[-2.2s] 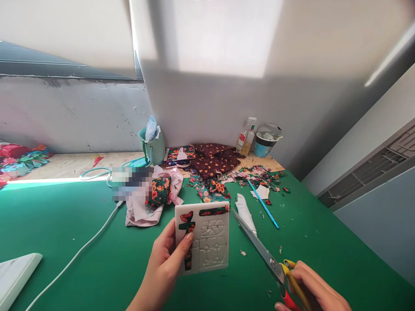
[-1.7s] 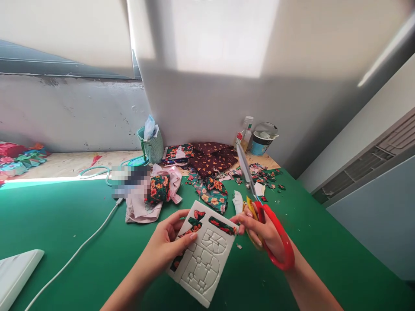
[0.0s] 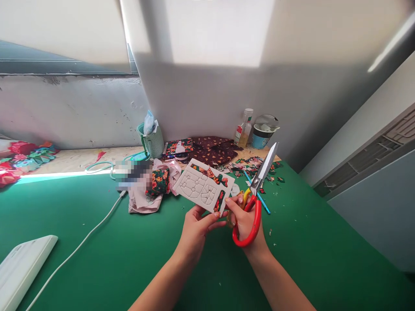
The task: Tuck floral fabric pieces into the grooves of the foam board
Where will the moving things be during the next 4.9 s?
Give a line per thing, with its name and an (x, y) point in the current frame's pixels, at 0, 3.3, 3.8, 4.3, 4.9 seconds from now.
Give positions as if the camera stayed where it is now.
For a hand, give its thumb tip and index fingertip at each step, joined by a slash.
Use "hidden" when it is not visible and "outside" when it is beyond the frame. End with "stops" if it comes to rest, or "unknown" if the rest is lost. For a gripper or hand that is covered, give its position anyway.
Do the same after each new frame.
white foam board with floral fabric inlays: (204, 187) (188, 197) (189, 198) (190, 194) (193, 187)
scissors with red and yellow handles: (254, 194) (237, 251) (246, 246) (255, 241) (261, 225)
left hand: (224, 212)/(220, 201) (202, 205)/(198, 196) (202, 206)/(198, 196) (202, 201)/(191, 190) (198, 197)/(180, 181)
right hand: (227, 195)/(233, 202) (233, 272)/(242, 256) unknown

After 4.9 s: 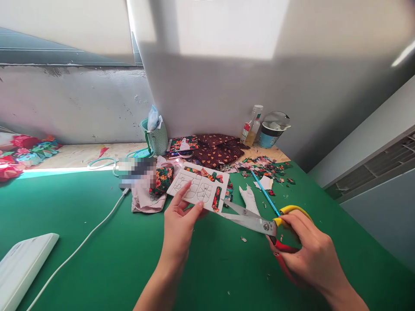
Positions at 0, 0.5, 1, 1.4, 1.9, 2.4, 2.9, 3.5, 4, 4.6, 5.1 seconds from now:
white foam board with floral fabric inlays: (200, 187) (195, 185) (196, 185) (197, 186) (198, 187) (201, 187) (203, 187) (203, 187) (203, 187) (201, 188) (213, 209)
scissors with red and yellow handles: (274, 231) (269, 232) (272, 232) (271, 232) (272, 230) (270, 230) (269, 230) (267, 232) (272, 235) (280, 234) (258, 182)
left hand: (206, 199)/(186, 181) (201, 199)/(190, 184) (202, 199)/(190, 184) (203, 200)/(191, 185) (203, 201)/(192, 186) (207, 202)/(195, 185) (207, 202)/(197, 185) (208, 203)/(198, 186) (208, 203)/(198, 186) (207, 202)/(196, 186) (218, 222)/(210, 206)
right hand: (274, 233)/(278, 221) (276, 229)/(282, 224) (277, 230)/(285, 224) (276, 231)/(283, 223) (275, 233)/(282, 220) (277, 231)/(281, 218) (278, 233)/(281, 219) (279, 232)/(284, 227) (280, 236)/(285, 228) (283, 235)/(295, 227) (260, 188)/(266, 183)

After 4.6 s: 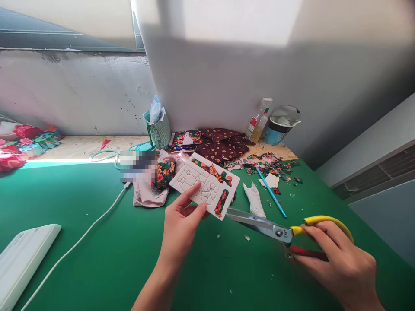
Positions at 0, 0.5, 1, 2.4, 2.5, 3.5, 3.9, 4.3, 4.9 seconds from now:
white foam board with floral fabric inlays: (205, 185) (217, 207) (224, 220) (220, 205) stops
scissors with red and yellow handles: (289, 236) (265, 180) (219, 170) stops
tucking tool wrapped in white tissue: (255, 201) (255, 201) (255, 201) (272, 188) (268, 191) (251, 197) (253, 195) (253, 194) (263, 191)
left hand: (211, 200)/(199, 182) (222, 220)/(213, 203) (221, 237)/(219, 214) (220, 225)/(226, 208) (221, 223)/(228, 209) (243, 213)/(238, 207) (235, 212)/(241, 210) (228, 208)/(233, 194) (227, 224)/(234, 204)
right hand: (290, 235)/(303, 228) (265, 186)/(272, 181) (226, 172)/(225, 167) (261, 188)/(260, 191) (258, 190)/(257, 194) (243, 199)/(241, 208) (238, 203)/(238, 202) (241, 200)/(242, 199) (247, 201)/(247, 197)

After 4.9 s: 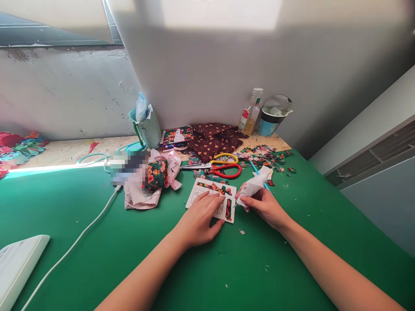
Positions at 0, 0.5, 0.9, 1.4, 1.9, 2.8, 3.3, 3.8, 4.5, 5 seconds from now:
tucking tool wrapped in white tissue: (253, 185) (246, 186) (242, 186) (240, 186) stops
right hand: (239, 196)/(240, 192) (237, 195)/(237, 194) (233, 198)/(236, 193) (232, 198)/(235, 193) (232, 197)/(232, 190) stops

